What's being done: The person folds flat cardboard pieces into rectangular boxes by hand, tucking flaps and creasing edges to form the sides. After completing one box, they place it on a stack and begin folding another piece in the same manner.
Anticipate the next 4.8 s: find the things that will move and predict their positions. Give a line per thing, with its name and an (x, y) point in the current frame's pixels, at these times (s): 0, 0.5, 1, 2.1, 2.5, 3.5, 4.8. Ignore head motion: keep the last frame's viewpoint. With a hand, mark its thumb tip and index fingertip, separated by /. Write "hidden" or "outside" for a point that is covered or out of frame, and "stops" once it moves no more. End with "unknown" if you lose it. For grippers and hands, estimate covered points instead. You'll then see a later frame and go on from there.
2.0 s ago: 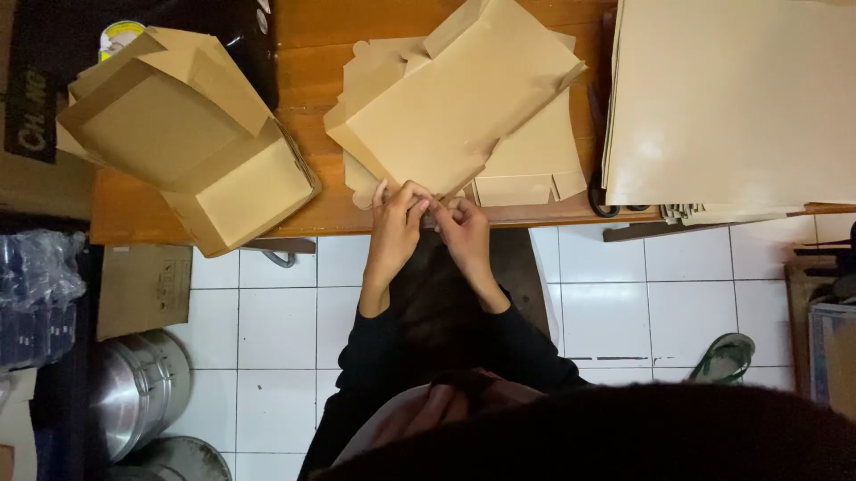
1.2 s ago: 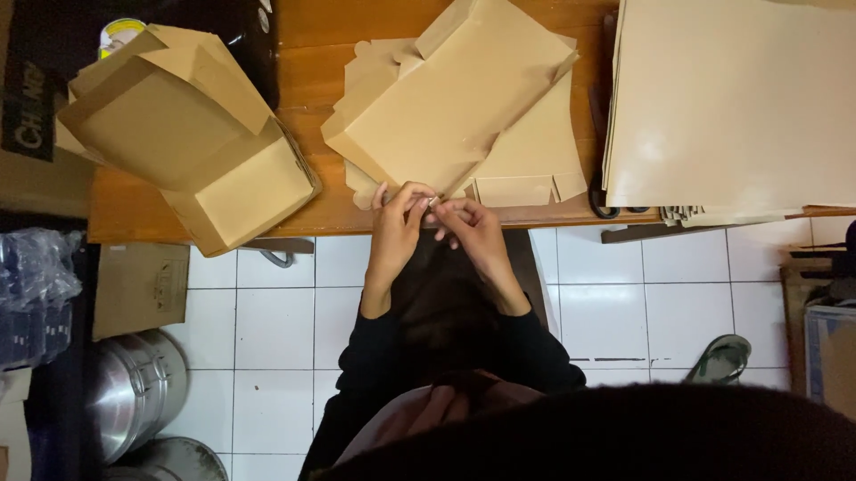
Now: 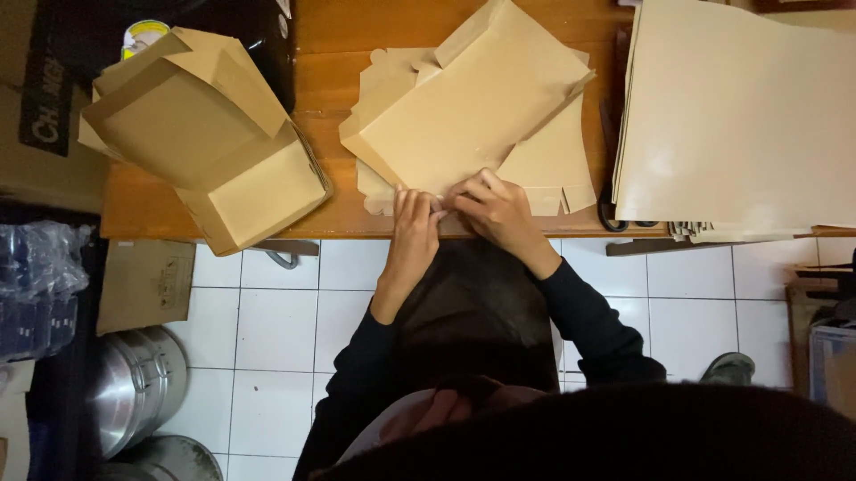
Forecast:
brown cardboard clamshell box blank: (465, 107) (469, 106) (467, 119) (465, 144) (451, 146) (438, 148) (436, 149)
left hand: (441, 214)/(438, 214) (456, 214)/(439, 209) (497, 247)/(496, 231) (565, 199)/(561, 203) (557, 163)/(567, 144) (539, 169)/(552, 157) (532, 177)/(542, 165)
right hand: (454, 197)/(461, 210) (457, 200)/(455, 199) (502, 210)/(520, 191) (521, 222)/(568, 194) (536, 200)/(548, 199) (545, 162)/(542, 170) (542, 172)/(546, 173)

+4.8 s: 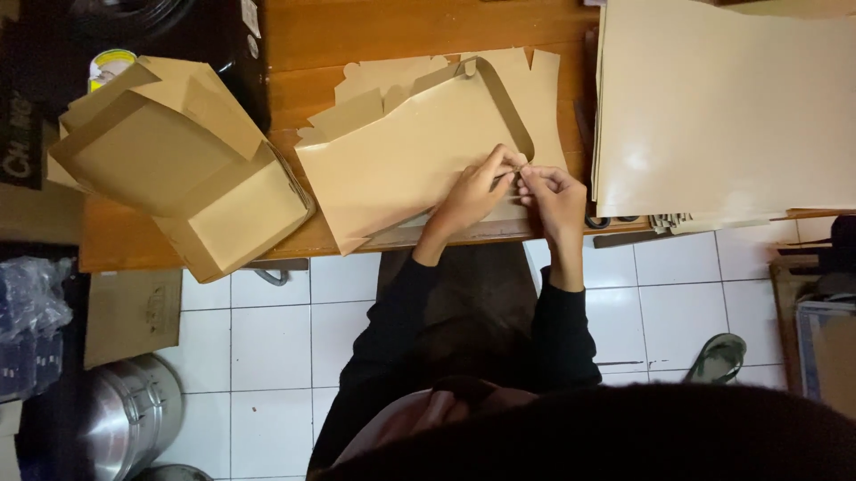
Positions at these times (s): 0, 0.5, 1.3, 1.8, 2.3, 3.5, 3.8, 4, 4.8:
brown cardboard clamshell box blank: (415, 154) (412, 157) (425, 144) (425, 140) (450, 137) (391, 109) (392, 110) (388, 107) (391, 101)
left hand: (511, 176)/(520, 163) (510, 180)/(511, 173) (513, 188)/(514, 184) (435, 215)/(436, 176) (429, 204)/(444, 203) (433, 192)/(426, 176) (435, 197)/(431, 186) (433, 198)/(423, 176) (442, 196)/(438, 167)
right hand: (522, 170)/(526, 170) (517, 185)/(533, 167) (527, 183)/(529, 185) (544, 202)/(537, 208) (460, 187)/(463, 199) (458, 190)/(498, 178) (459, 188)/(494, 174) (445, 195)/(477, 172) (461, 184)/(484, 161)

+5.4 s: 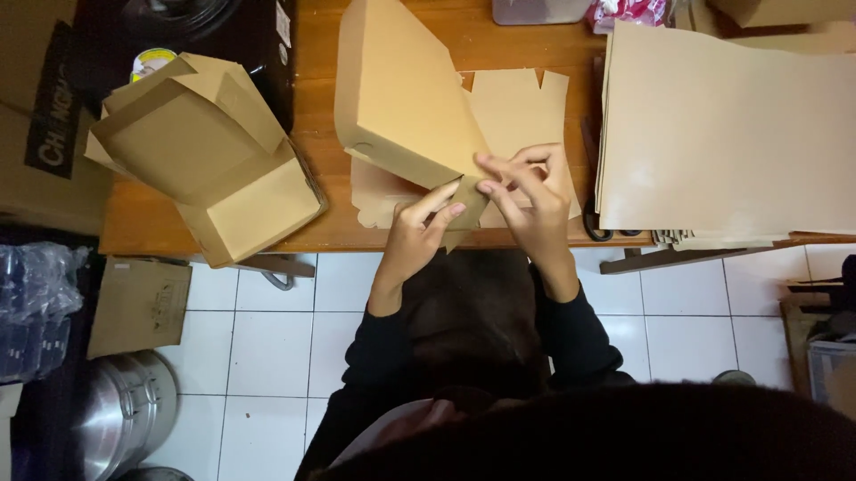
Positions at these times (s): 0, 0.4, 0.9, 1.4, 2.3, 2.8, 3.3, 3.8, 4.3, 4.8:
brown cardboard clamshell box blank: (419, 114) (415, 134) (412, 115) (411, 144) (416, 141) (407, 130) (400, 134) (463, 133) (424, 160) (417, 164)
left hand: (461, 207)/(463, 181) (469, 195)/(456, 174) (451, 201)/(444, 177) (458, 190)/(447, 167) (455, 186)/(448, 165) (455, 189)/(441, 164) (453, 198)/(442, 185) (498, 227)/(504, 172) (478, 240)/(484, 237) (477, 225)/(489, 222)
right hand: (480, 174)/(484, 156) (489, 187)/(500, 174) (480, 227)/(490, 218) (473, 203)/(504, 211) (479, 193)/(500, 212) (460, 197)/(489, 206) (471, 195)/(489, 191) (494, 201)/(568, 168) (491, 187)/(507, 166) (505, 200)/(507, 182)

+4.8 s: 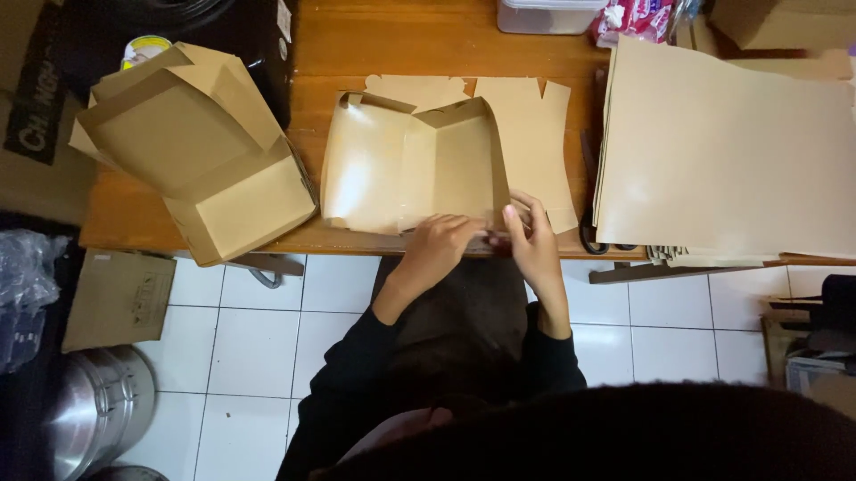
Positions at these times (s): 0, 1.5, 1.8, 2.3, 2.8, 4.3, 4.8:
brown cardboard clamshell box blank: (417, 167) (426, 156) (436, 156) (441, 157) (444, 154) (445, 158) (463, 131)
left hand: (476, 233)/(488, 230) (463, 194)/(468, 188) (470, 192)/(471, 187) (481, 192)/(481, 185) (474, 193)/(477, 180) (474, 191)/(490, 177) (467, 166)/(466, 134)
right hand: (505, 208)/(508, 190) (483, 202)/(522, 175) (488, 200)/(538, 178) (497, 191)/(559, 177) (496, 199)/(536, 176) (503, 188)/(525, 168) (445, 227)/(509, 194)

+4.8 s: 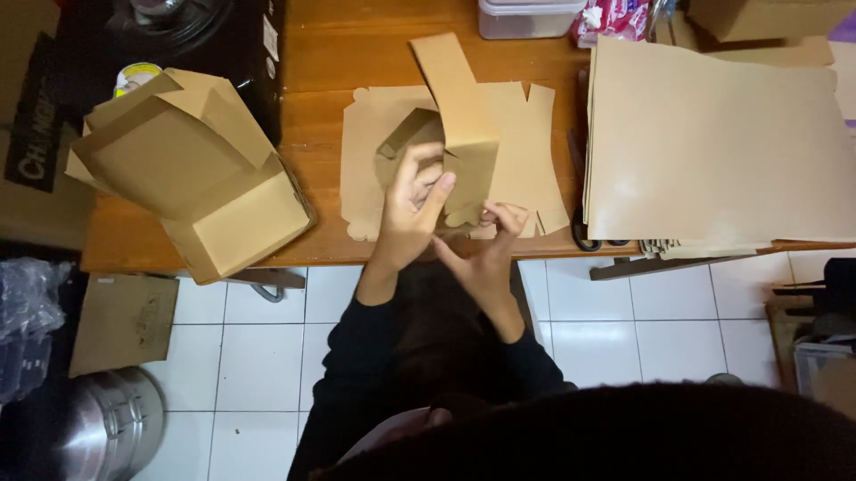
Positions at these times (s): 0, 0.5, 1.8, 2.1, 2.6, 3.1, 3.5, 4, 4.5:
brown cardboard clamshell box blank: (445, 140) (419, 151) (462, 134) (454, 147) (445, 154) (449, 148) (438, 147) stops
left hand: (450, 175)/(447, 143) (418, 164)/(407, 137) (447, 204)/(438, 191) (441, 209)/(436, 193) (489, 201)/(490, 191) (424, 207)/(367, 202) (481, 218)/(475, 173) (477, 211)/(469, 195) (404, 195)/(358, 181)
right hand: (435, 234)/(494, 199) (448, 263)/(451, 213) (470, 210)/(489, 208) (470, 220)/(529, 175) (481, 213)/(527, 181) (516, 187)/(532, 163) (496, 203)/(512, 175) (524, 192)/(527, 161) (476, 183)/(504, 138)

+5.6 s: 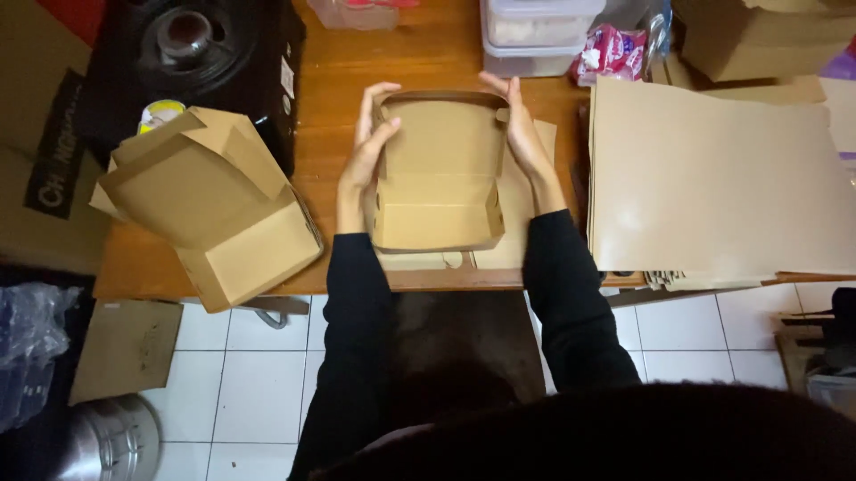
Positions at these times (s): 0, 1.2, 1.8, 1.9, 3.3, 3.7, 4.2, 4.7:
brown cardboard clamshell box blank: (439, 171) (435, 179) (439, 188) (439, 189) (441, 197) (443, 193) (433, 174) (453, 135)
left hand: (399, 121)/(397, 90) (377, 116)/(394, 100) (410, 122)/(399, 119) (412, 123)/(399, 123) (393, 130)/(397, 130) (382, 120)/(393, 138) (370, 122)/(383, 125) (409, 118)/(404, 109)
right hand: (518, 81)/(479, 74) (505, 96)/(483, 79) (465, 119)/(467, 114) (461, 119)/(465, 116) (468, 104)/(455, 106) (487, 109)/(478, 119) (490, 101)/(480, 92) (507, 95)/(511, 84)

